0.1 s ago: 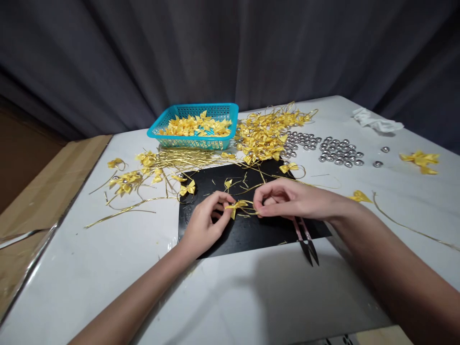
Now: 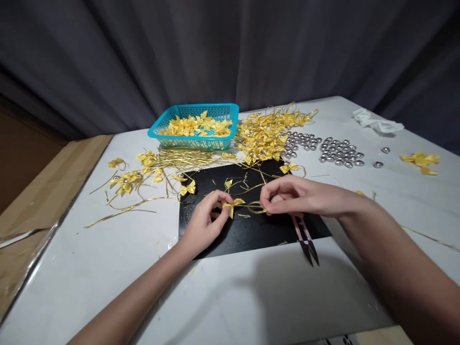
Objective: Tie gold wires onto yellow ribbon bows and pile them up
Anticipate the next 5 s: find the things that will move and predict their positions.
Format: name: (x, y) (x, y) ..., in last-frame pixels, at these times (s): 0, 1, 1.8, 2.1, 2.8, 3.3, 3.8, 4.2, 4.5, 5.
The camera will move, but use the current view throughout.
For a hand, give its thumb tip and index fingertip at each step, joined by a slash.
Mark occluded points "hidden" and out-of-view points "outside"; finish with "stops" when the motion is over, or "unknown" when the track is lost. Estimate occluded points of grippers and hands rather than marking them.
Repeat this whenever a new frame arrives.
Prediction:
yellow ribbon bow: (234, 205) (241, 217) (235, 215) (236, 212) (235, 216) (234, 216) (234, 216) (235, 217) (237, 217) (239, 218)
left hand: (232, 206)/(232, 207) (243, 219)/(237, 214) (237, 212)/(233, 209) (236, 213)/(234, 210) (238, 215)/(234, 213) (239, 217)/(235, 214) stops
right hand: (264, 213)/(270, 214) (291, 152)/(297, 153) (242, 224)/(244, 227) (239, 212)/(242, 215) (241, 211)/(242, 214) (240, 215)/(242, 220) (239, 214)/(242, 218) (239, 215)/(242, 219) (241, 215)/(242, 218) (244, 214)/(234, 206)

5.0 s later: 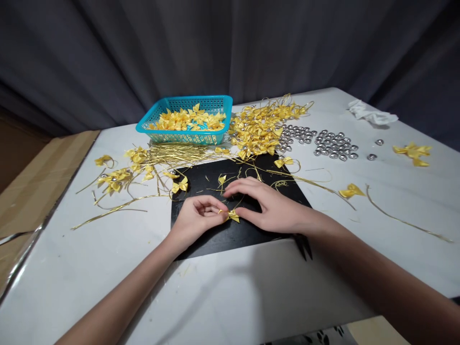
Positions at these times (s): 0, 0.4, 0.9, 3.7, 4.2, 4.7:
yellow ribbon bow: (231, 215) (234, 217) (232, 217) (209, 191) (215, 198) (214, 197)
thin gold wire: (239, 202) hidden hidden (221, 223) (215, 228) (211, 228)
left hand: (233, 217)/(227, 213) (233, 219)/(226, 216) (232, 216)/(227, 214) (205, 190)/(200, 195) (211, 196)/(206, 199) (209, 196)/(205, 199)
right hand: (238, 210)/(227, 202) (241, 209)/(239, 210) (236, 214)/(234, 218) unknown

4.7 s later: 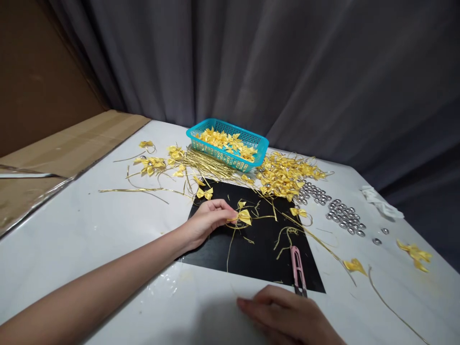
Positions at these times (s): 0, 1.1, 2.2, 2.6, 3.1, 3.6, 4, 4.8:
yellow ribbon bow: (241, 218) (251, 229) (250, 230) stops
thin gold wire: (231, 243) (247, 242) (244, 242) (245, 242) (244, 242) (239, 249) stops
left hand: (238, 215)/(233, 215) (247, 228)/(240, 228) (247, 228)/(240, 231) (247, 230)/(241, 231) (247, 230)/(241, 231) (247, 230)/(240, 231) (248, 231)/(240, 231) (245, 235)/(248, 232)

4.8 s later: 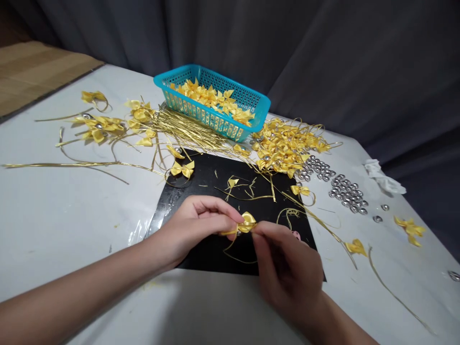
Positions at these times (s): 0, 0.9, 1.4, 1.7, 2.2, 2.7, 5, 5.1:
yellow ribbon bow: (243, 224) (241, 228) (243, 227) (244, 225) (243, 228) (243, 226) (248, 234) (248, 229)
thin gold wire: (227, 249) (225, 252) (224, 253) (225, 252) (226, 255) (229, 252) (273, 243) (266, 245)
left hand: (236, 226)/(241, 223) (234, 229)/(242, 230) (240, 225)/(241, 216) (242, 223)/(238, 220) (241, 229)/(219, 221) (237, 227)/(212, 217) (248, 227)/(230, 217) (248, 223)/(238, 213)
right hand: (257, 239)/(249, 239) (253, 241)/(247, 241) (250, 245)/(246, 239) (248, 245)/(246, 238) (246, 243)/(243, 238) (250, 245)/(246, 245) unknown

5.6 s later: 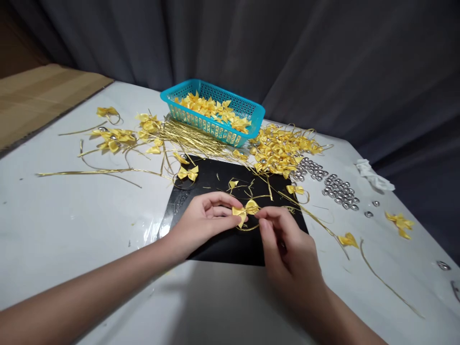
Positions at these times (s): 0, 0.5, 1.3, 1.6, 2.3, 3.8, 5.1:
thin gold wire: (252, 226) (251, 224) (257, 224) (256, 226) (253, 229) (262, 205) (255, 232)
left hand: (246, 219)/(241, 211) (247, 225)/(236, 213) (244, 216)/(232, 208) (243, 216)/(228, 209) (245, 218)/(232, 209) (249, 218)/(237, 203) (245, 217)/(234, 208)
right hand: (261, 224)/(256, 220) (261, 223)/(255, 225) (270, 212)/(268, 220) (268, 214)/(265, 222) (268, 213)/(266, 222) (257, 225)/(251, 223) (267, 218)/(254, 215)

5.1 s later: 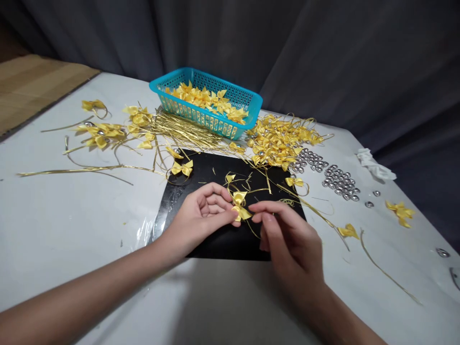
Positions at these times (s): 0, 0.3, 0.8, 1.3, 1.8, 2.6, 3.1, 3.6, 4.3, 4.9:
thin gold wire: (252, 228) (256, 192) (257, 192) (254, 192) (256, 191) (257, 215) (257, 231) (259, 192) (255, 210) (258, 208)
left hand: (241, 212)/(230, 203) (244, 213)/(234, 207) (246, 219)/(234, 212) (243, 221)/(235, 216) (243, 218)/(232, 213) (245, 222)/(235, 217) (247, 218)/(233, 211) (244, 210)/(231, 208) (242, 208)/(222, 205) (243, 212)/(222, 204)
right hand: (265, 212)/(251, 210) (254, 214)/(246, 213) (248, 211)/(247, 220) (253, 217)/(248, 219) (251, 215)/(249, 224) (248, 215)/(247, 225) (244, 212)/(246, 221) (242, 210)/(246, 220) (254, 215)/(255, 209) (254, 231)/(246, 223)

